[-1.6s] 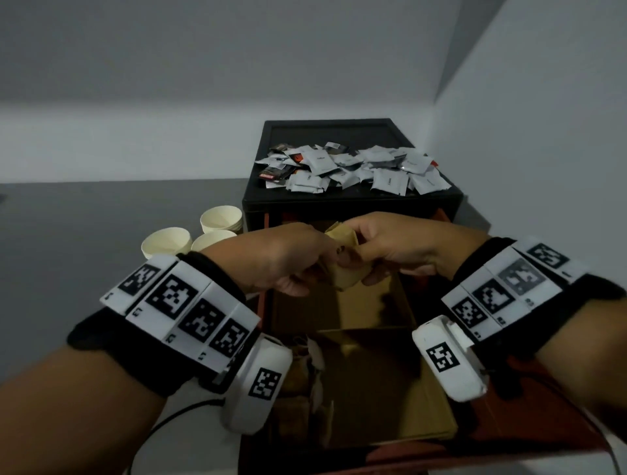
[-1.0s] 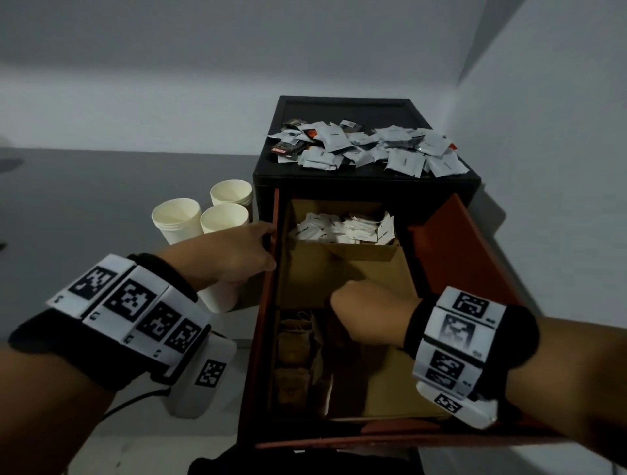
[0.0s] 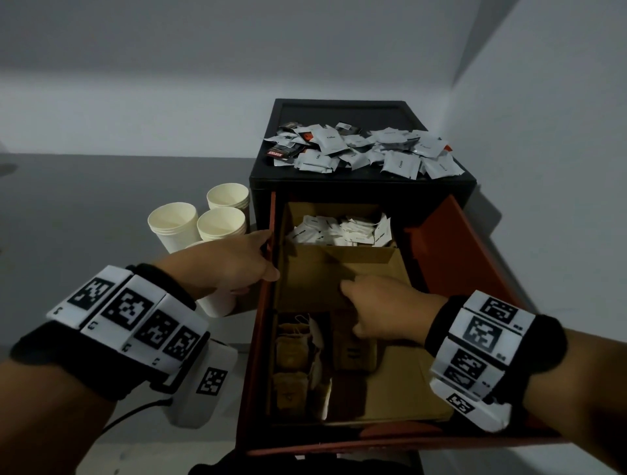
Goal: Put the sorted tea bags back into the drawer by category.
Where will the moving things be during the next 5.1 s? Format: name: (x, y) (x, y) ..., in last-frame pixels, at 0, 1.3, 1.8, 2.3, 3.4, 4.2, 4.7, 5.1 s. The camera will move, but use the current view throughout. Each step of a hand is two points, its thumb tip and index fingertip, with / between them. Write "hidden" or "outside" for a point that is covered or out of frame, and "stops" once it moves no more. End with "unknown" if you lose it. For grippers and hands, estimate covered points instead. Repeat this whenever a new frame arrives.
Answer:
bunch of white sugar packets: hidden hidden hidden hidden (367, 194) (343, 218) (333, 210) (359, 204)
left hand: (274, 272)/(274, 231) (285, 170)/(280, 172) (286, 172)/(269, 168) (286, 172)/(269, 168) (386, 163)/(373, 152) (326, 204)/(341, 195) (318, 196)/(328, 186) (339, 196)/(342, 189)

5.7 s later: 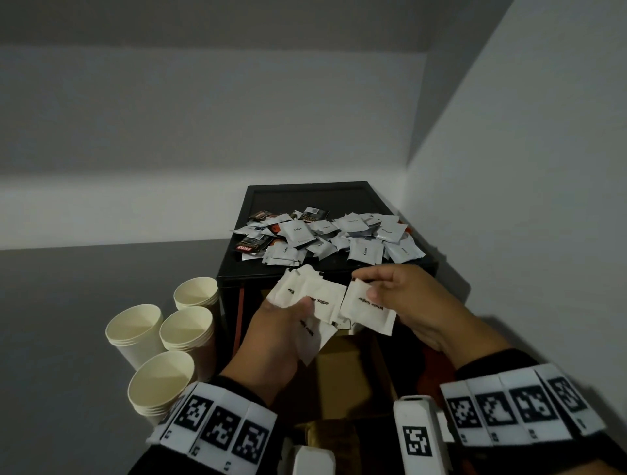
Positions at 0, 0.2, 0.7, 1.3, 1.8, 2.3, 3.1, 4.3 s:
bunch of white sugar packets: (321, 306) (319, 306) (314, 311) (328, 301) (322, 315) (314, 313) (296, 287) (357, 257)
left hand: (312, 300)/(314, 295) (312, 307)/(313, 303) (311, 290)/(329, 289) (319, 295)/(332, 287) (318, 309)/(325, 293) (305, 299)/(321, 298) (284, 278)/(297, 276) (313, 287)/(318, 277)
right hand: (365, 293)/(346, 277) (378, 284)/(357, 262) (330, 297)/(302, 280) (357, 283)/(358, 264) (340, 318)/(321, 317) (324, 329)/(312, 329) (313, 312)/(311, 272) (357, 264)/(353, 238)

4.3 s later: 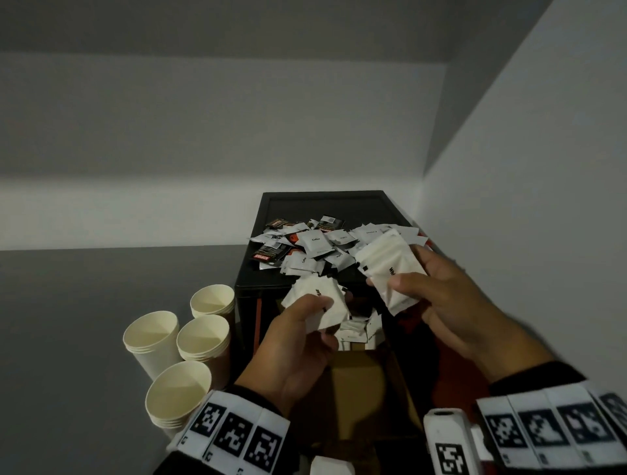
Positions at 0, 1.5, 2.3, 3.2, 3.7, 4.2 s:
bunch of white sugar packets: (382, 272) (355, 303) (369, 298) (364, 308) (331, 280) (329, 289)
left hand: (336, 302)/(341, 292) (338, 290)/(353, 289) (323, 293)/(338, 297) (314, 291)/(333, 292) (309, 257)/(356, 259) (318, 268)/(347, 268)
right hand: (383, 280)/(379, 253) (370, 306)/(359, 287) (392, 315)/(388, 294) (393, 323)/(378, 298) (332, 294)/(348, 250) (328, 300)/(327, 246)

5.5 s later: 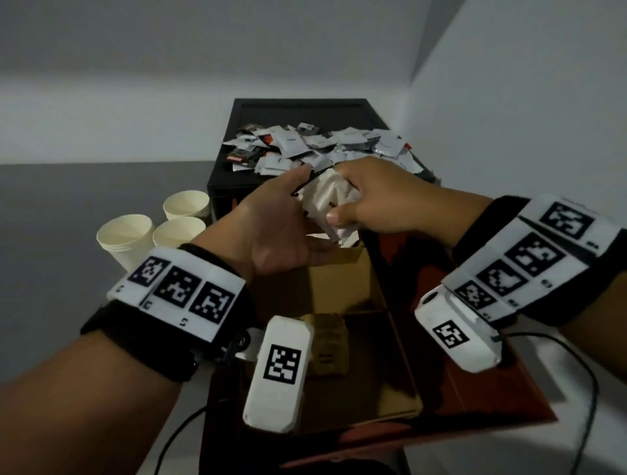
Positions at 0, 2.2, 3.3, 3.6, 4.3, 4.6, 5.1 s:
bunch of white sugar packets: (328, 203) (362, 369) (358, 347) (354, 347) (350, 344) (366, 336) (366, 336)
left hand: (313, 167)/(351, 197) (241, 297)/(242, 230) (243, 295)/(247, 229) (257, 283)/(249, 232) (254, 285)/(249, 240) (243, 268)/(237, 213) (241, 271)/(235, 214)
right hand: (319, 215)/(325, 197) (361, 336)/(371, 347) (371, 324)/(361, 307) (368, 323)/(368, 321) (363, 345)/(356, 324) (322, 257)/(327, 230) (354, 223)/(349, 223)

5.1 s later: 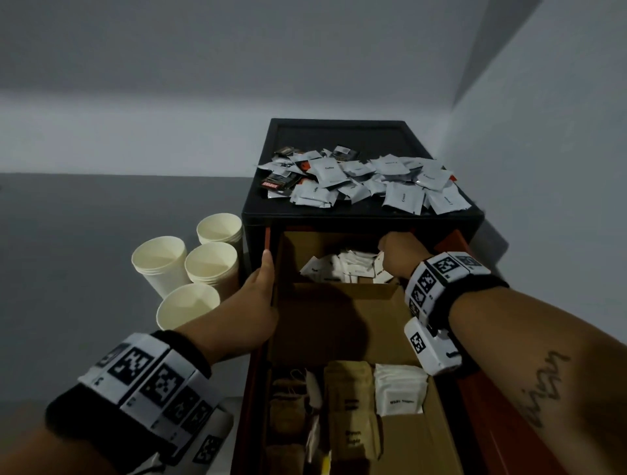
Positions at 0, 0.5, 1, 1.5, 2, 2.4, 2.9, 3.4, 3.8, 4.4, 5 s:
bunch of white sugar packets: (349, 266) (342, 267) (327, 267) (311, 265) (311, 267) (311, 262) (325, 269) (300, 268) (292, 264) (294, 261) (382, 261)
right hand: (390, 256)/(383, 254) (383, 250)/(380, 261) (330, 281)/(344, 248) (324, 266)/(316, 254) (325, 271)/(319, 253) (301, 281)/(312, 261) (335, 258)/(341, 263) (314, 270)/(318, 261) (290, 277)/(302, 254) (285, 269)/(285, 259) (371, 282)/(354, 244)

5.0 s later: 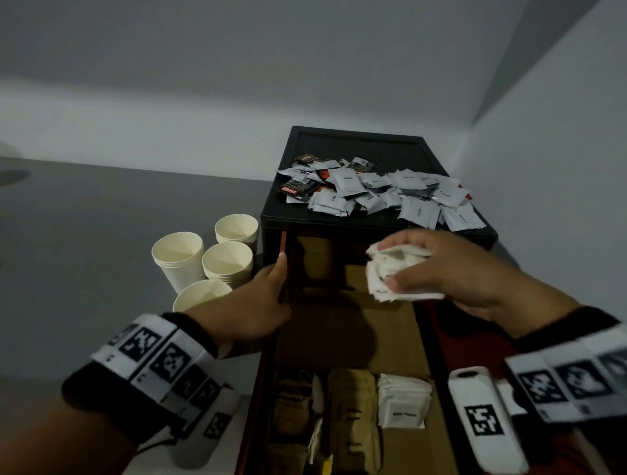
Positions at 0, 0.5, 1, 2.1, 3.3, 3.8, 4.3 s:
bunch of white sugar packets: (397, 273) (424, 227) (402, 255) (401, 255) (403, 259) (405, 275) (426, 268)
left hand: (289, 305)/(288, 249) (440, 212)/(445, 225) (408, 259)/(416, 228) (407, 262)/(412, 228) (399, 262)/(406, 241) (415, 267)/(420, 248) (439, 285)/(449, 267)
right hand: (384, 292)/(371, 254) (388, 260)/(406, 215) (421, 222)/(428, 189) (408, 248)/(410, 221) (411, 249)/(404, 233) (468, 237)/(470, 221) (431, 253)/(433, 243)

